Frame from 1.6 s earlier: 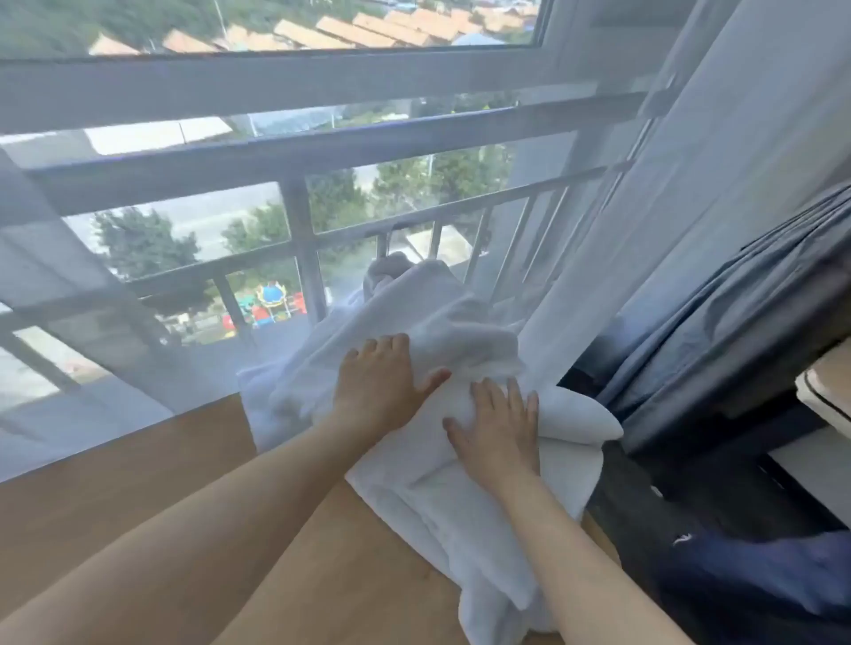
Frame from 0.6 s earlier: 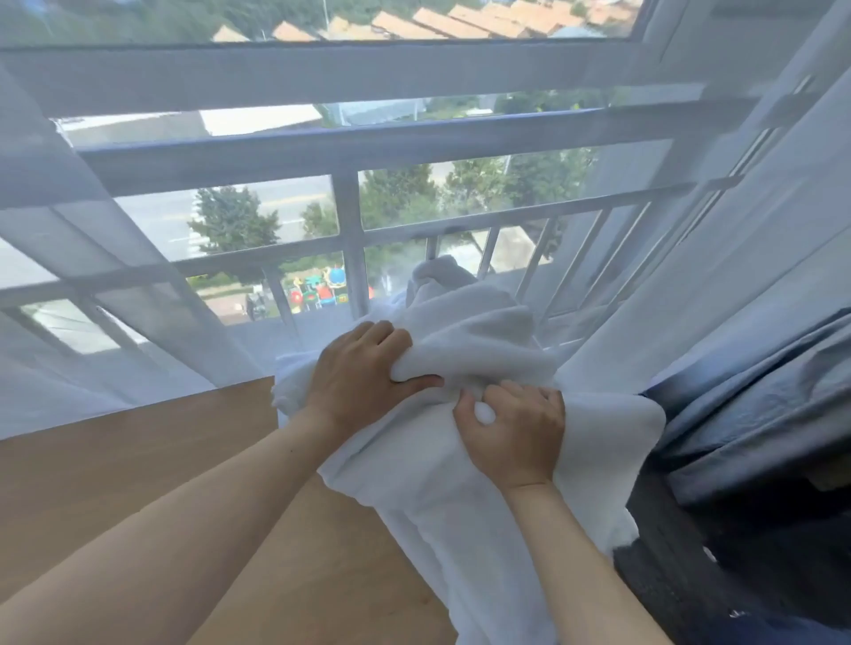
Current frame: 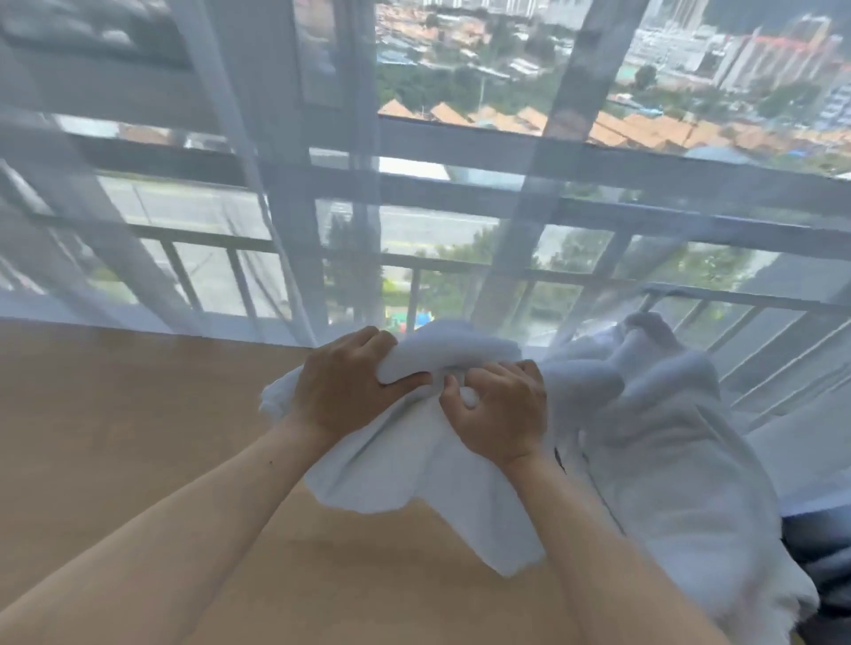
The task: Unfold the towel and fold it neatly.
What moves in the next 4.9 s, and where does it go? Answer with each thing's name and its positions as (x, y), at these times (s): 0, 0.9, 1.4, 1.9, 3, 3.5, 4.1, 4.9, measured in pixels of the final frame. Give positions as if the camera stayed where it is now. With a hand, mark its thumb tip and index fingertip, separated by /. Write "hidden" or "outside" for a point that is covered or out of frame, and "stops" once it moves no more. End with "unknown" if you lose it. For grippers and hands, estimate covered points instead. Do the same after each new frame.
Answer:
white folded towel: (432, 426) (240, 444) (230, 440) (173, 460) (114, 450) (115, 452) (84, 430) (89, 440)
left hand: (426, 377)/(382, 361) (173, 416)/(156, 408) unknown
right hand: (455, 378)/(479, 410) (202, 421)/(216, 438) (206, 399)/(211, 406) (140, 394)/(161, 381) (69, 431)/(122, 409) (47, 433)/(92, 400) (39, 376)/(68, 351) (65, 358)/(80, 349)

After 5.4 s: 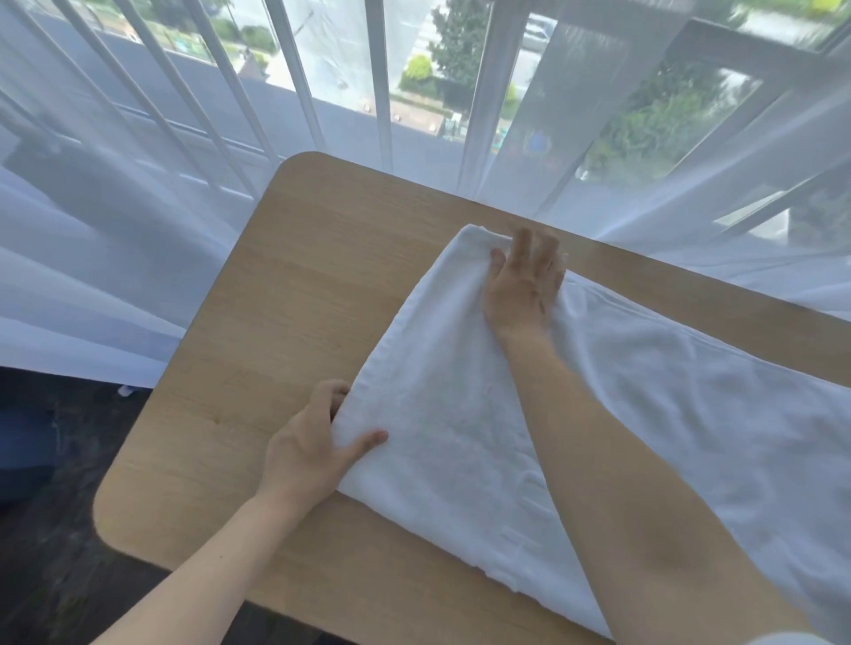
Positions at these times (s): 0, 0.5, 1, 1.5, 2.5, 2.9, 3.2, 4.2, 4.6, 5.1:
white folded towel: (612, 452) (637, 453) stops
left hand: (386, 431)/(353, 393) (485, 422)/(489, 367) (520, 391)/(524, 342) (509, 272)/(489, 226) (539, 287)/(542, 264) (556, 297)/(542, 272) (556, 285)/(542, 258) (548, 300)/(527, 270) (518, 399)/(524, 348) (537, 350)/(552, 304)
right hand: (504, 255)/(514, 236) (526, 344)/(552, 308) (551, 371)/(575, 332) (536, 418)/(577, 382) (543, 415)/(583, 375) stops

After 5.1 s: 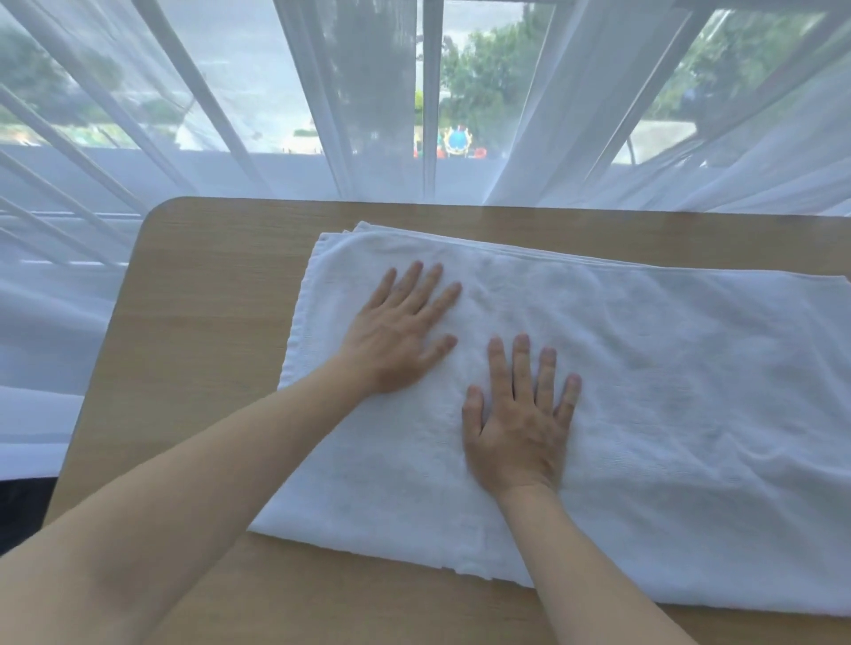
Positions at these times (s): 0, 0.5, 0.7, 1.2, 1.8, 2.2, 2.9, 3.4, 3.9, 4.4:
white folded towel: (578, 406) (578, 406) (578, 406) (578, 406) (578, 406) (578, 406) (578, 406) (608, 384) stops
left hand: (448, 330)/(452, 280) (400, 282)/(385, 239) (413, 363)/(405, 313) (475, 388)/(465, 335) (687, 430)/(677, 376) (739, 379)/(729, 328) (748, 364)/(738, 310) stops
right hand: (480, 390)/(504, 342) (473, 390)/(496, 339) (476, 390)/(495, 339) (516, 382)/(517, 346) (700, 444)/(718, 401) (774, 436)/(777, 396) (848, 299)/outside outside outside outside

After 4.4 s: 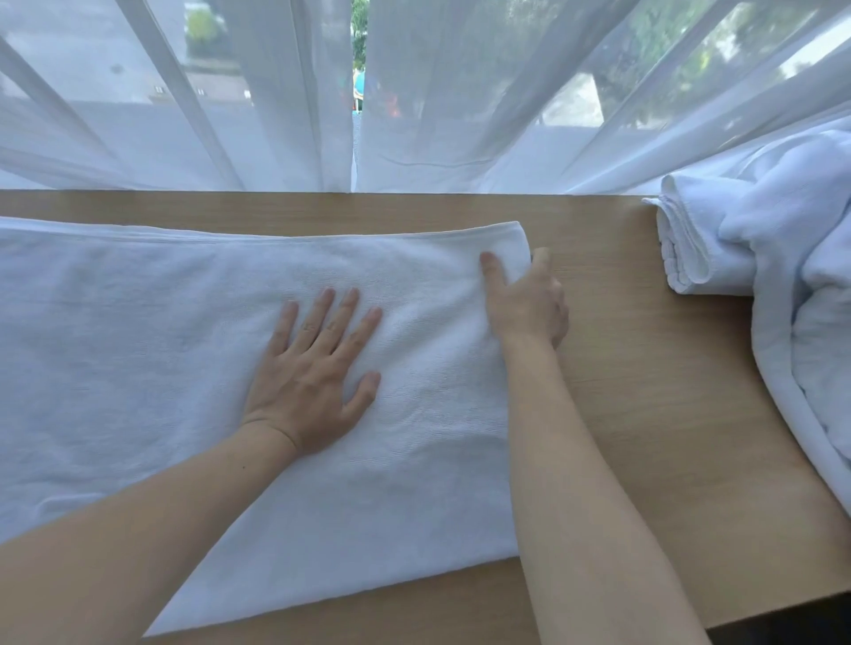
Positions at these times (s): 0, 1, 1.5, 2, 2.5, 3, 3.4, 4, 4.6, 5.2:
white folded towel: (186, 412) (164, 439) stops
left hand: (369, 370)/(369, 306) (387, 380)/(389, 318) (325, 378)/(312, 317) (323, 374)/(313, 314) (325, 374)/(315, 314) (317, 420)/(327, 368) (280, 499)/(293, 431) (96, 360)/(84, 294) (105, 447)/(95, 376) outside
right hand: (494, 249)/(526, 268) (528, 409)/(550, 417) (363, 357)/(370, 310) (481, 273)/(493, 238) (465, 375)/(492, 333) (424, 461)/(457, 411) (391, 477)/(429, 430) (135, 465)/(184, 402) (139, 462)/(188, 398) (135, 466)/(182, 402)

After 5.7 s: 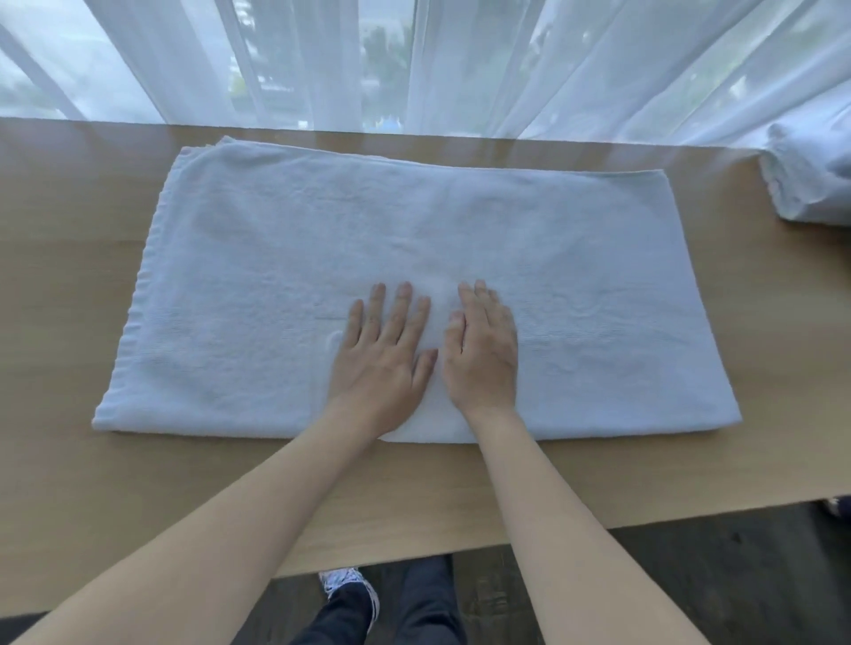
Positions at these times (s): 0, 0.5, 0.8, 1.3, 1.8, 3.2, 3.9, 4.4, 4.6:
white folded towel: (419, 293) (419, 293) (419, 293) (419, 293) (411, 287) (323, 303) (299, 278) stops
left hand: (432, 347)/(418, 295) (590, 293)/(581, 246) (680, 250)/(663, 207) (686, 227)/(670, 181) (642, 190)/(628, 189) (197, 163)/(183, 168) (352, 271)/(378, 241) (391, 156)/(410, 138) (419, 190)/(449, 166)
right hand: (462, 316)/(468, 284) (657, 326)/(681, 302) (666, 329)/(690, 310) (708, 326)/(721, 316) (694, 285)/(700, 329) (159, 302)/(161, 318) (337, 319)/(382, 278) (339, 326)/(384, 274) (338, 327)/(383, 277)

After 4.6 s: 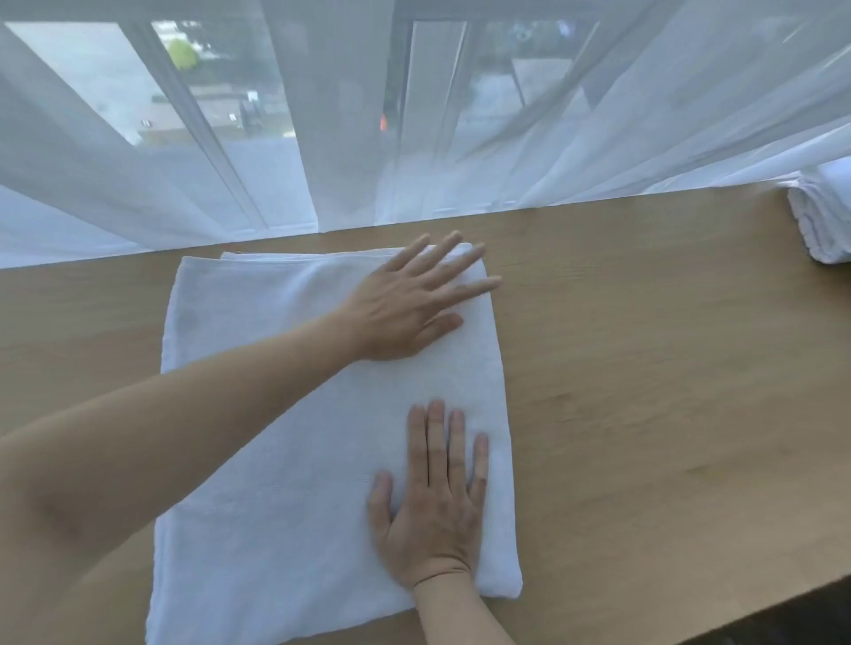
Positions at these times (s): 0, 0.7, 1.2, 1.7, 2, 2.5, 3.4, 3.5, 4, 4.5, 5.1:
white folded towel: (332, 426) (332, 426) (332, 426) (340, 418) (357, 417) (385, 435) (401, 376) (401, 376) (401, 376) (401, 376) (405, 401)
left hand: (457, 311)/(485, 275) (322, 411)/(304, 351) (311, 324)/(292, 275) (353, 510)/(331, 448) (335, 495)/(335, 433) (349, 438)/(323, 382) (363, 383)/(354, 331) (361, 384)/(353, 332) (364, 390)/(359, 340) (372, 519)/(369, 449) (302, 605)/(293, 563)
right hand: (387, 472)/(427, 409) (391, 466)/(428, 404) (394, 467)/(430, 406) (394, 468)/(425, 406) (418, 480)/(443, 435) (402, 470)/(406, 477) (448, 283)/(456, 233) (450, 282)/(458, 234) (504, 384)/(510, 338) (428, 472)/(428, 412) (446, 550)/(436, 472)

